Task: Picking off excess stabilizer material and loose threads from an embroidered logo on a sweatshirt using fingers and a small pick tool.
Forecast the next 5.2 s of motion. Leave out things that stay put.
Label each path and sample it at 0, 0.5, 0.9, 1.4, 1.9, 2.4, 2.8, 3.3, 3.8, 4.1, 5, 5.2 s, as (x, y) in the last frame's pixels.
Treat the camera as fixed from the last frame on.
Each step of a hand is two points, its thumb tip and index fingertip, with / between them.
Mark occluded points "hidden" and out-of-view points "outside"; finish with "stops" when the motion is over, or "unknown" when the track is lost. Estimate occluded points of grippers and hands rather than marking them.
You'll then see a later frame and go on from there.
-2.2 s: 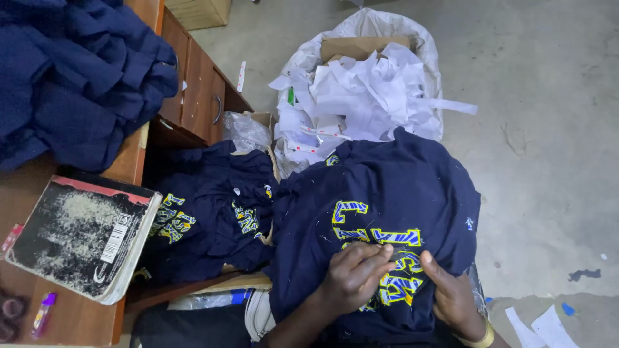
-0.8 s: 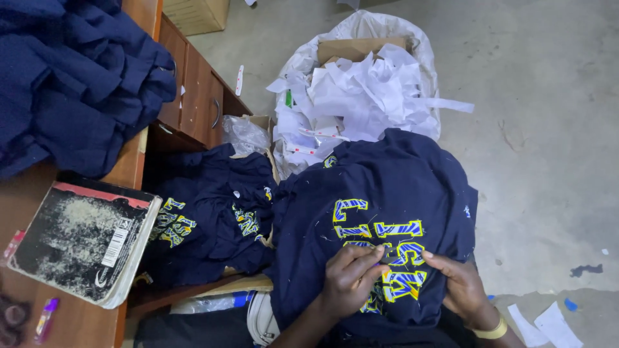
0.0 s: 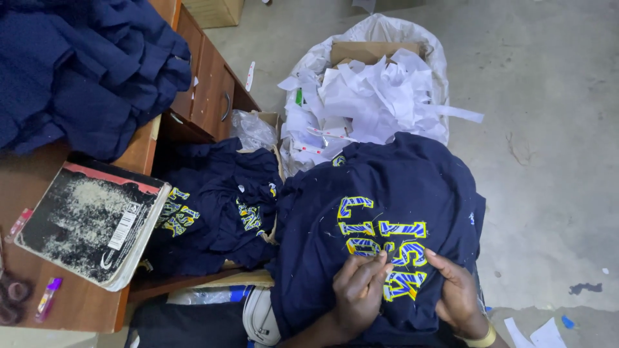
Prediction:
small purple-handled thread snips: (383, 263) (369, 261) (364, 262) (364, 262) (362, 257) (366, 249) (363, 250) (364, 258) (365, 264) stops
left hand: (388, 265)/(384, 254) (379, 266)/(378, 255) (380, 270)/(380, 258) (380, 272)/(381, 257) (375, 258)/(375, 252) (379, 248)/(379, 242) (374, 248)/(376, 243) (374, 261)/(375, 251) (378, 263)/(380, 253) (380, 268)/(376, 251) (379, 270)/(375, 257) (380, 269)/(376, 256)
right hand: (426, 254)/(412, 248) (441, 245)/(413, 240) (445, 243)/(417, 236) (446, 244)/(418, 234) (444, 245)/(416, 239) (444, 248)/(423, 238) (441, 248)/(421, 239) (444, 248)/(424, 237) stops

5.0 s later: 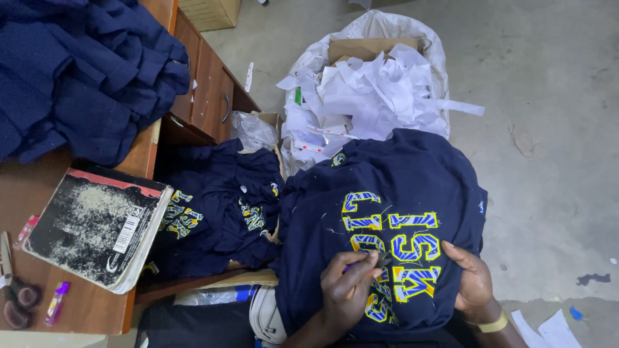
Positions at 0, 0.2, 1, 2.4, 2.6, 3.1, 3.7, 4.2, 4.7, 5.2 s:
small purple-handled thread snips: (367, 264) (367, 263) (365, 262) (372, 282) (348, 260) (371, 261) hidden hidden (379, 286) (392, 275)
left hand: (380, 267)/(375, 253) (381, 266)/(376, 253) (374, 262)/(368, 247) (389, 282)/(400, 264) (364, 248)/(366, 235) (386, 250)/(386, 256) (369, 286)/(390, 287) (405, 305)/(420, 290) (395, 294)/(390, 251) (394, 279)/(395, 261)
right hand: (447, 242)/(428, 232) (448, 242)/(428, 232) (450, 242)/(427, 233) (453, 240)/(425, 233) (450, 240)/(422, 235) stops

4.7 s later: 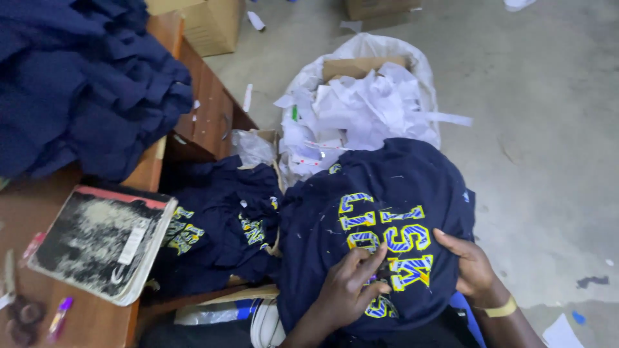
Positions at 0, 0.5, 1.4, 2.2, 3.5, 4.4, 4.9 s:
small purple-handled thread snips: (373, 278) (385, 268) (388, 266) (387, 274) (383, 281) stops
left hand: (389, 286)/(382, 245) (388, 273)/(387, 254) (393, 270)/(394, 255) (393, 278)/(390, 259) (387, 287)/(382, 267) stops
right hand: (433, 232)/(406, 231) (436, 234)/(409, 234) (435, 241)/(416, 236) (435, 238)/(414, 232) (437, 265)/(414, 251) (438, 263)/(418, 252) (442, 264)/(419, 252)

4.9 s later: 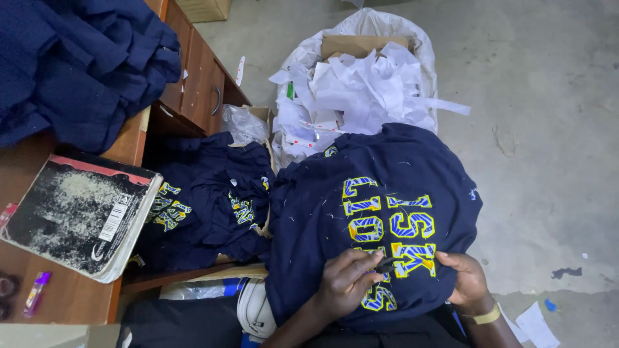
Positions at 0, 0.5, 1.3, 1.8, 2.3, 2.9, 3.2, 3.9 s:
small purple-handled thread snips: (380, 268) (384, 269) (391, 280) (392, 281) (404, 266) (424, 268) (426, 268) (423, 259)
left hand: (383, 274)/(378, 254) (386, 273)/(384, 260) (394, 291)/(388, 269) (392, 288)/(389, 271) (405, 274)/(408, 257) (421, 272)/(426, 258) (422, 273)/(427, 260) (423, 265)/(426, 247)
right hand: (439, 254)/(415, 240) (439, 254)/(422, 235) (436, 253)/(415, 240) (438, 255)/(417, 232) (452, 271)/(441, 252) (442, 259)/(426, 232) (443, 260)/(429, 229) (446, 259)/(440, 230)

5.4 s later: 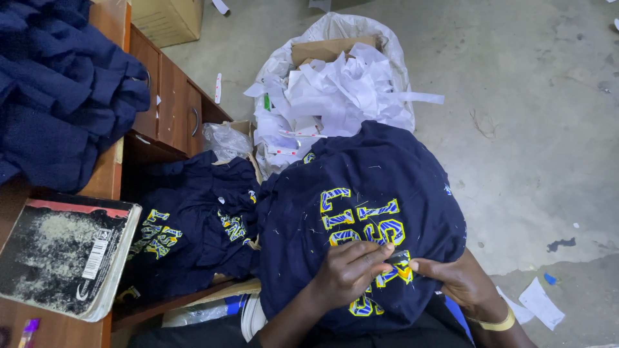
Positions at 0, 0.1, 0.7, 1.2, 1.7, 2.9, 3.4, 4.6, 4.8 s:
small purple-handled thread snips: (391, 257) (391, 257) (388, 255) (390, 254) (369, 247) hidden hidden (329, 238) (316, 247)
left hand: (390, 263)/(391, 247) (390, 261)/(390, 246) (387, 260)/(387, 243) (387, 259)/(389, 244) (378, 251)/(375, 231) (299, 209)/(301, 180) (359, 259)/(369, 241) (337, 246)/(324, 213) (335, 248)/(323, 231)
right hand: (407, 263)/(404, 231) (408, 262)/(404, 229) (408, 263)/(404, 227) (407, 262)/(402, 229) (413, 255)/(406, 224) (409, 271)/(394, 239) (441, 227)/(436, 199) (403, 234)/(380, 232) (401, 235)/(378, 228)

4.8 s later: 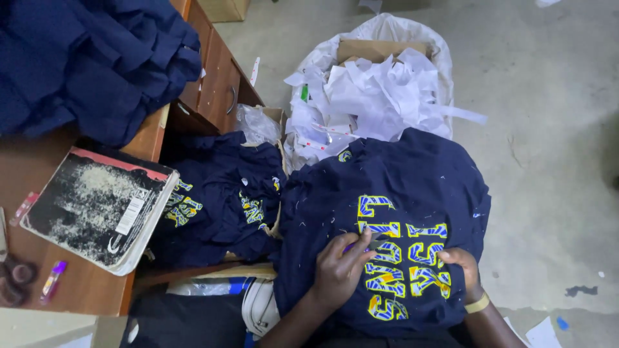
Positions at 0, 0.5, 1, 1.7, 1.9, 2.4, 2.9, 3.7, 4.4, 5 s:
navy sweatshirt with embroidered ISK LIONS logo: (389, 229) (391, 232) (393, 236) (392, 235) (393, 237) (395, 240) (398, 240) (398, 232) (397, 225) (395, 216)
small purple-handled thread snips: (356, 246) (379, 251) (378, 255) (386, 261) (371, 245) (378, 252) (381, 251) (371, 240) (345, 235) (343, 219)
left hand: (373, 251)/(369, 231) (380, 253)/(379, 240) (382, 257)/(377, 241) (389, 264)/(385, 247) (376, 251)/(370, 234) (381, 256)/(377, 241) (385, 256)/(390, 249) (369, 244)/(368, 233) (361, 238)/(350, 235) (358, 218)/(354, 220)
right hand: (439, 250)/(412, 239) (444, 257)/(418, 245) (447, 269)/(417, 253) (446, 266)/(420, 253) (449, 272)/(420, 252) (452, 280)/(408, 260) (454, 307)/(416, 287) unknown

